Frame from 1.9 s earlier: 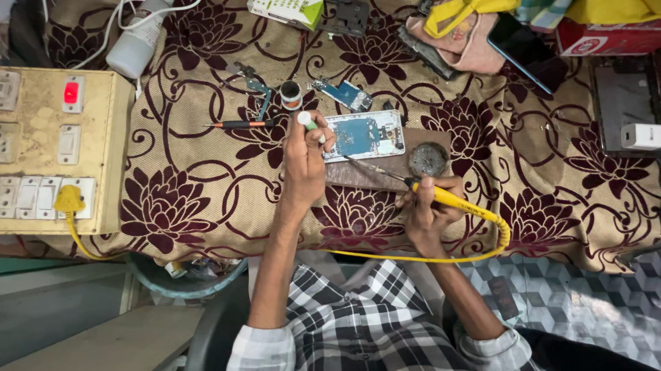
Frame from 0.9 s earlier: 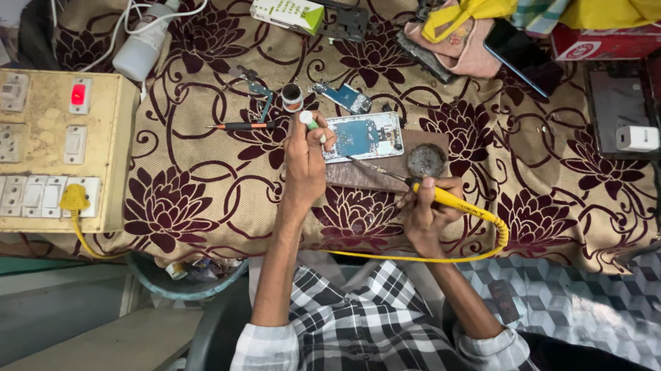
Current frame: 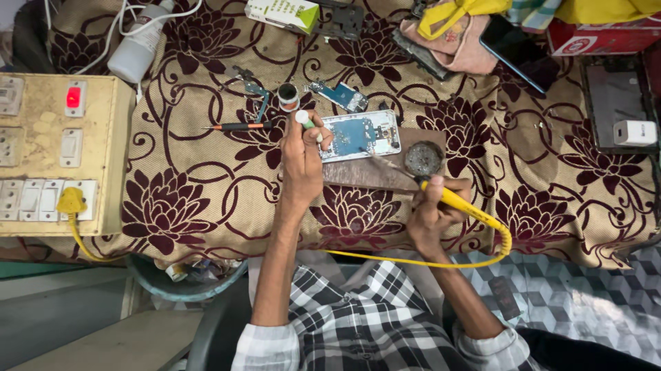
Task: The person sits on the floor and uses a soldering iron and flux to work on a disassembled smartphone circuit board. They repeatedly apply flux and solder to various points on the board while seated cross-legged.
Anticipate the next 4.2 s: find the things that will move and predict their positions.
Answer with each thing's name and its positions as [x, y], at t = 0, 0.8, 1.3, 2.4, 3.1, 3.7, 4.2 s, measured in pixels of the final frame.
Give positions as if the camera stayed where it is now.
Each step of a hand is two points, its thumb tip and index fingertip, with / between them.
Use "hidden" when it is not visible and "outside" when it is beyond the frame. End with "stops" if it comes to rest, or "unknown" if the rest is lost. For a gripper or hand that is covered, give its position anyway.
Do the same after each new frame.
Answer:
green screwdriver with white cap: [309, 125] [310, 127] [313, 124] [309, 123] [308, 122] [316, 113] [311, 115]
left hand: [310, 126]/[322, 128] [308, 127]/[325, 127] [309, 127]/[327, 127] [304, 131]/[324, 127] [302, 125]/[322, 124] [315, 115]/[332, 113] [305, 121]/[326, 112]

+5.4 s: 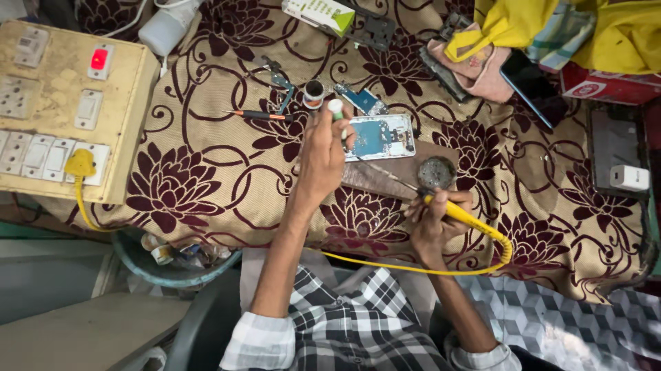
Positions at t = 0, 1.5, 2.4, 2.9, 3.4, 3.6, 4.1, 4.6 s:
yellow soldering iron: [442, 205] [446, 203] [514, 240] [509, 259] [465, 243] [477, 247] [481, 248] [511, 263]
green screwdriver with white cap: [339, 117] [338, 117] [385, 152] [417, 161] [399, 197] [399, 206] [400, 221] [375, 206]
round dark flux tin: [436, 173] [436, 173] [436, 173] [428, 167] [411, 165] [406, 167] [414, 179] [407, 170]
left hand: [338, 119]/[350, 113] [336, 117]/[348, 117] [404, 174]/[382, 148] [435, 188]/[413, 163] [410, 188]/[398, 152] [415, 200]/[393, 155] [414, 201]/[397, 166] [408, 195]/[386, 155]
right hand: [442, 196]/[442, 196] [444, 191]/[442, 196] [520, 224]/[524, 226] [512, 244]/[524, 251] [456, 229]/[474, 231] [469, 229]/[479, 236] [481, 236]/[489, 234] [513, 256]/[521, 250]

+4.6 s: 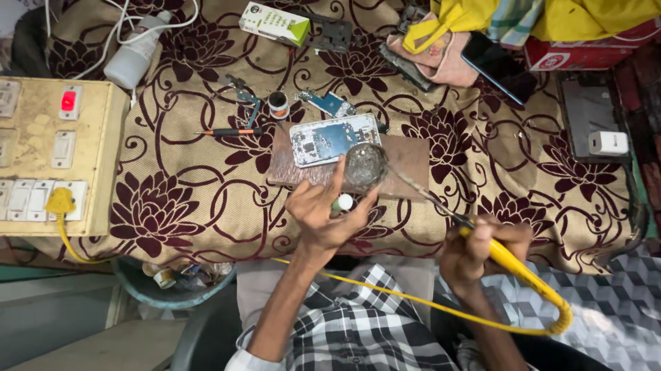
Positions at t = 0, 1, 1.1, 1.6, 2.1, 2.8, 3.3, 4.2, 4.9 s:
yellow soldering iron: [485, 244] [470, 251] [468, 246] [486, 244] [490, 239] [509, 228] [520, 228] [462, 196] [465, 208]
green screwdriver with white cap: [338, 205] [359, 222] [357, 225] [365, 230] [378, 240] [380, 229] [396, 239] [348, 168] [347, 169]
opened white smartphone with blue circuit board: [335, 140] [335, 140] [335, 140] [335, 140] [335, 140] [335, 140] [335, 140] [330, 139] [325, 150]
round dark flux tin: [365, 166] [375, 171] [374, 175] [376, 175] [387, 186] [393, 177] [407, 186] [408, 162] [408, 162]
left hand: [372, 190]/[340, 154] [379, 198]/[352, 167] [381, 204]/[353, 169] [368, 194]/[358, 173] [376, 208]/[373, 183] [388, 200]/[375, 174] [405, 213]/[392, 187] [339, 168]/[332, 147] [337, 172]/[334, 162]
right hand: [485, 238]/[496, 229] [468, 238]/[475, 233] [466, 233]/[476, 227] [478, 221]/[479, 234] [490, 221]/[493, 229] [504, 206]/[505, 226] [526, 206]/[521, 221] [465, 195]/[459, 181] [472, 202]/[462, 195]

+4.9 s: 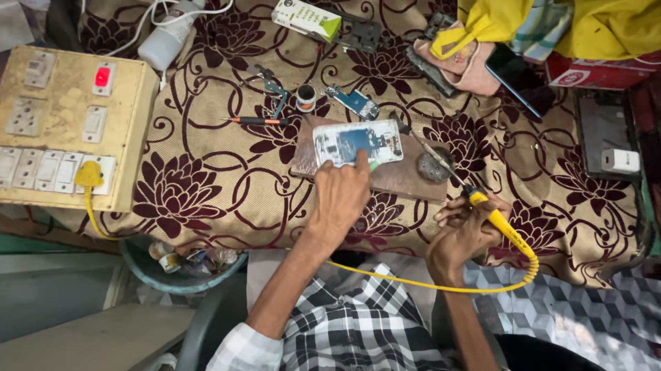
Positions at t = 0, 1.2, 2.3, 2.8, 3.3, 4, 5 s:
yellow soldering iron: [489, 210] [444, 201] [447, 195] [448, 192] [453, 202] stops
green screwdriver with white cap: [373, 165] [306, 132] [308, 129] [308, 131] [303, 139] stops
opened white smartphone with blue circuit board: [357, 143] [353, 156] [352, 151] stops
left hand: [362, 167]/[360, 157] [308, 136]/[312, 142] [309, 134]/[311, 106] [316, 136]/[310, 111] [311, 143]/[302, 118] [313, 142]/[285, 115] [313, 140]/[286, 114]
right hand: [497, 205]/[485, 199] [437, 201]/[445, 190] [440, 196]/[449, 182] [445, 192]/[449, 179] [457, 190]/[447, 192] [448, 188]/[441, 187] [453, 188]/[446, 190]

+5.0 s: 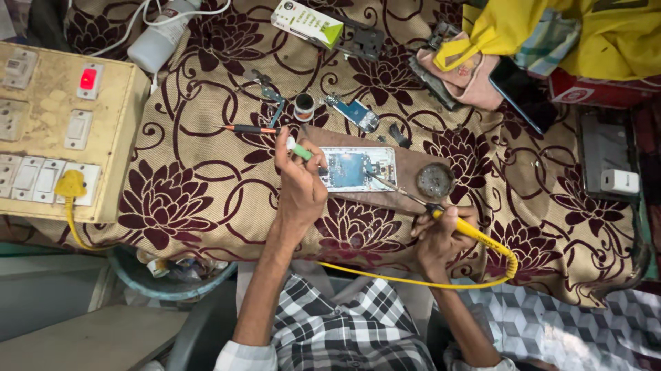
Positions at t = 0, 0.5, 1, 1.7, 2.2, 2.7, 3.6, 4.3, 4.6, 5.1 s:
green screwdriver with white cap: [303, 153] [304, 152] [304, 153] [303, 155] [303, 152] [300, 146] [273, 134] [280, 134] [286, 140] [313, 146]
left hand: [313, 158]/[286, 132] [313, 161]/[297, 134] [311, 166]/[297, 137] [312, 163]/[297, 140] [311, 162]/[297, 134] [311, 151]/[289, 124] [284, 134]/[257, 119] [291, 135]/[271, 114] [296, 142]/[280, 120] [321, 148]/[310, 130]

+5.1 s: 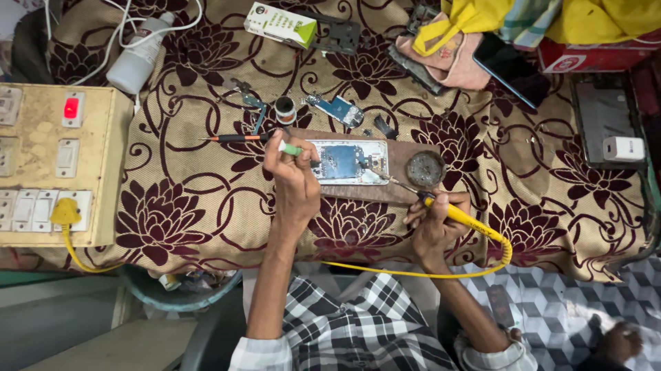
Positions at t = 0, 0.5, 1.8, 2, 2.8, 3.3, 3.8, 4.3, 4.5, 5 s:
yellow soldering iron: [444, 209] [442, 207] [444, 208] [445, 210] [443, 207] [441, 209] [443, 207] [445, 198] [452, 191] [440, 193]
left hand: [301, 150]/[286, 135] [304, 156]/[292, 139] [304, 160]/[292, 143] [304, 162]/[293, 143] [307, 159]/[295, 143] [309, 157]/[295, 144] [304, 161]/[294, 147] [302, 157]/[291, 136] [306, 155]/[290, 138] [306, 157]/[291, 143]
right hand: [445, 197]/[439, 197] [441, 195]/[435, 197] [441, 196]/[439, 198] [445, 197]/[441, 198] [441, 192]/[426, 196] [439, 197]/[435, 199] [442, 195]/[439, 196] [439, 201]/[438, 186] [452, 182]/[445, 181] [435, 184]/[437, 185]

